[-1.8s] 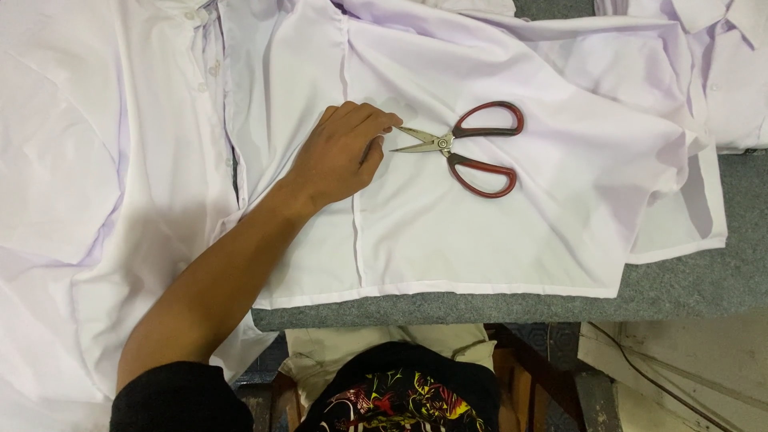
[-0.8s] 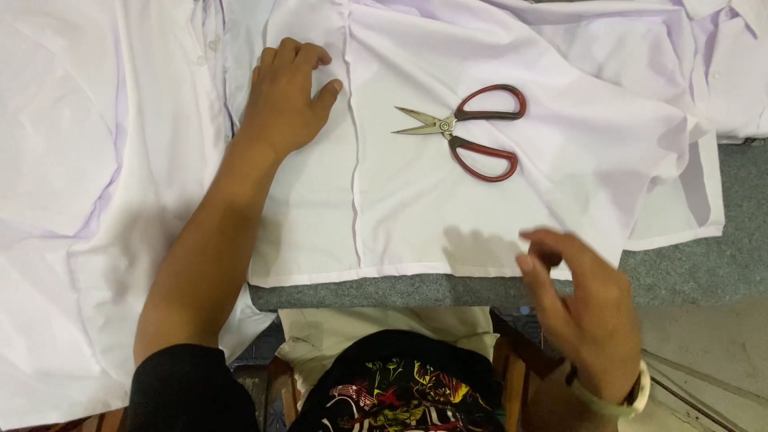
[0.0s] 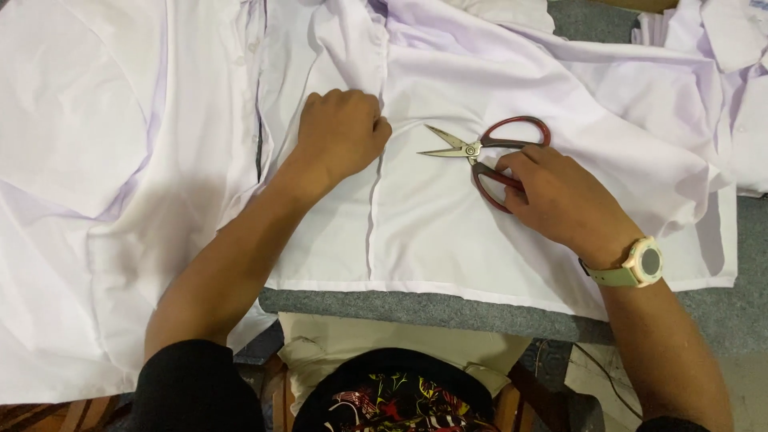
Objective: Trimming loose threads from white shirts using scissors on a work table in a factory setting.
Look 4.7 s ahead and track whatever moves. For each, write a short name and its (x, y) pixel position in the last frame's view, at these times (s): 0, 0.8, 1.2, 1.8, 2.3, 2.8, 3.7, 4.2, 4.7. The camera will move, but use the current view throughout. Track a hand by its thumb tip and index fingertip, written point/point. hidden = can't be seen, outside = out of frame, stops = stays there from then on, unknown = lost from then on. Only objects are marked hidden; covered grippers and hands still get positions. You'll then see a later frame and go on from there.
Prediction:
red-handled scissors: (482, 152) (497, 161) (437, 94) (430, 93) (434, 91) (433, 98) (440, 112) (440, 116) (438, 118)
left hand: (376, 121)/(364, 141) (392, 132)/(380, 77) (377, 124)/(368, 60) (472, 177)/(445, 156) (467, 168)/(451, 182) (422, 405)/(456, 374) (379, 87)/(391, 75) (373, 86)/(393, 72) (375, 76)/(380, 78)
right hand: (508, 190)/(502, 167) (512, 191)/(503, 150) (440, 126)/(444, 83) (433, 117)/(435, 78) (434, 118)/(437, 79) (433, 121)/(437, 80) (446, 133)/(445, 96) (446, 136)/(443, 102) (445, 136)/(442, 103)

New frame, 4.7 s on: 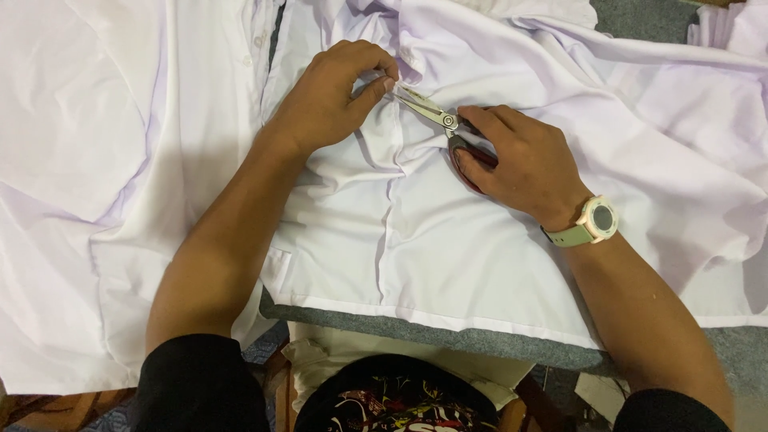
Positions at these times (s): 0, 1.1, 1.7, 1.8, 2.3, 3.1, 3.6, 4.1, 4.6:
red-handled scissors: (457, 127) (439, 113) (433, 107) (431, 104) (427, 102) (459, 121) (464, 114) (524, 73) (516, 80)
left hand: (389, 80)/(394, 81) (389, 70)/(394, 76) (393, 69)/(396, 76) (391, 69)/(397, 75) (393, 72)/(397, 77) (370, 84)/(392, 63) (376, 88)/(396, 66) (377, 71)/(386, 59) (382, 76)/(386, 60)
right hand: (463, 146)/(463, 110) (444, 134)/(446, 95) (440, 130)/(440, 88) (440, 128)/(440, 87) (435, 125)/(433, 86) (471, 143)/(469, 104) (476, 135)/(480, 98) (549, 89)/(511, 84) (543, 99)/(498, 90)

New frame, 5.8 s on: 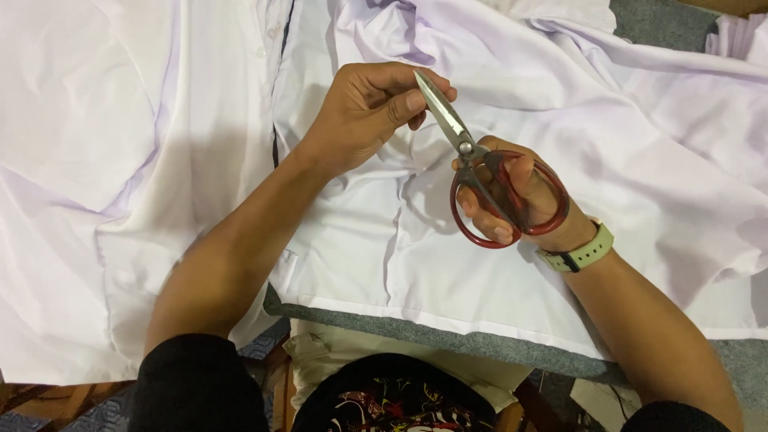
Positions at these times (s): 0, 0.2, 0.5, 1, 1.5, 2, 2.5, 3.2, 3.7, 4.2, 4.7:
red-handled scissors: (473, 160) (469, 167) (464, 169) (450, 120) (449, 152) (473, 150) (471, 134) (460, 116) (457, 108) (458, 101) (442, 90)
left hand: (425, 97)/(446, 82) (417, 101)/(442, 86) (414, 101)/(434, 94) (400, 62)/(411, 58) (419, 81)/(428, 68) (405, 67)/(417, 57) (379, 76)/(397, 52) (391, 60)/(396, 61) (381, 56)/(385, 61) (376, 53)/(380, 62) (386, 52)/(388, 57)
right hand: (526, 156)/(459, 166) (522, 163)/(450, 176) (514, 170)/(443, 181) (492, 136)/(502, 112) (460, 187)/(430, 149) (491, 177)/(438, 155) (476, 157)/(479, 114) (467, 139)/(473, 96) (463, 133)/(472, 88) (466, 125)/(473, 79) (452, 107)/(466, 87)

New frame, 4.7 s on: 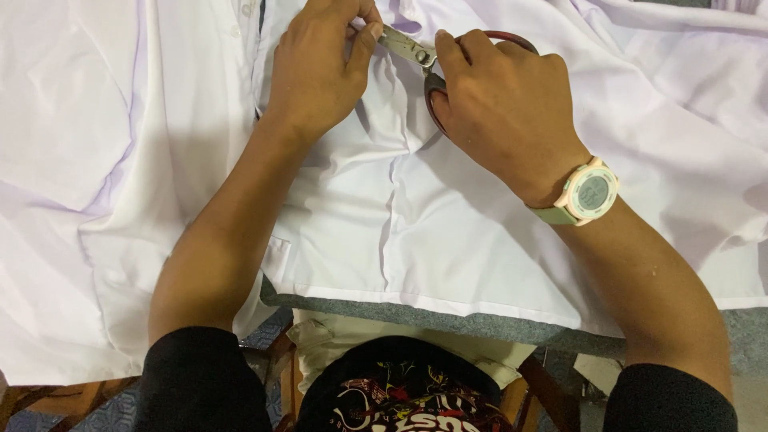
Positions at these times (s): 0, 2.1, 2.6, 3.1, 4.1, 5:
red-handled scissors: (433, 64) (465, 19) (618, 91) (670, 94) (672, 236) outside
white collared shirt: (506, 168) (507, 165) (507, 165) (507, 166) (482, 175) (469, 179)
left hand: (371, 24)/(374, 30) (356, 18)/outside (374, 91)/(358, 44) (311, 154)/(299, 172) (395, 225)/(398, 227) (431, 249)/(431, 244)
right hand: (445, 82)/(459, 59) (469, 54)/(487, 19) (598, 123)/(633, 72) (619, 133)/(689, 75) (637, 257)/(689, 218) (760, 252)/outside

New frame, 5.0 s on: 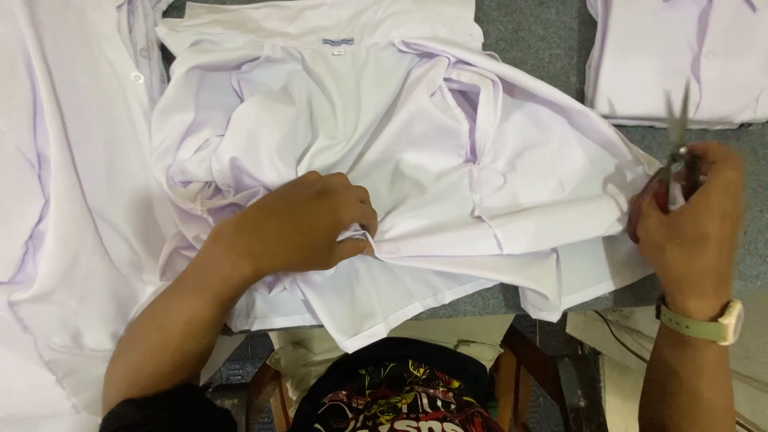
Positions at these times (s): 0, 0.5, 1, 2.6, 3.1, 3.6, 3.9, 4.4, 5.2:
red-handled scissors: (678, 163) (552, 232) (571, 231) (596, 263) (594, 243) (611, 243) (626, 225) (615, 222) (603, 313)
white collared shirt: (396, 174) (400, 183) hidden hidden (402, 155) (417, 160) (400, 153) (384, 157) (419, 157)
left hand: (367, 247)/(369, 242) (476, 171)/(485, 154) unknown
right hand: (663, 187)/(696, 150) (536, 253)/(555, 211) (556, 257)/(574, 214) (585, 284)/(604, 249) (591, 260)/(605, 230) (599, 262)/(619, 228) (613, 245)/(636, 210) (607, 237)/(626, 207) (600, 342)/(617, 297)

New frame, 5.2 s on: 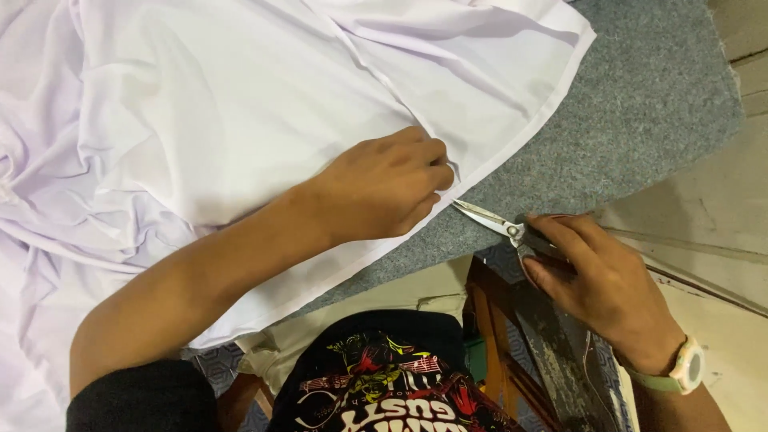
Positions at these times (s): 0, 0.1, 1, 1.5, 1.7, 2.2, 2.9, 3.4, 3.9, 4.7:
red-handled scissors: (523, 236) (522, 237) (515, 237) (514, 234) (509, 233) (512, 234) (508, 230) (509, 228) (509, 231) (486, 222)
left hand: (429, 196)/(433, 188) (431, 197)/(431, 192) (443, 191)/(436, 187) (438, 184)/(438, 189) (436, 186)/(437, 191) (436, 193)/(436, 191) (433, 183)/(436, 191) (438, 181)/(436, 190) (425, 181)/(435, 192) (421, 190)/(433, 194)
right hand: (527, 267)/(531, 216) (525, 267)/(532, 217) (519, 264)/(523, 218) (518, 262)/(522, 217) (513, 260)/(516, 215) (517, 261)/(519, 216) (513, 257)/(516, 214) (514, 256)/(518, 210) (514, 261)/(517, 212) (489, 249)/(495, 202)

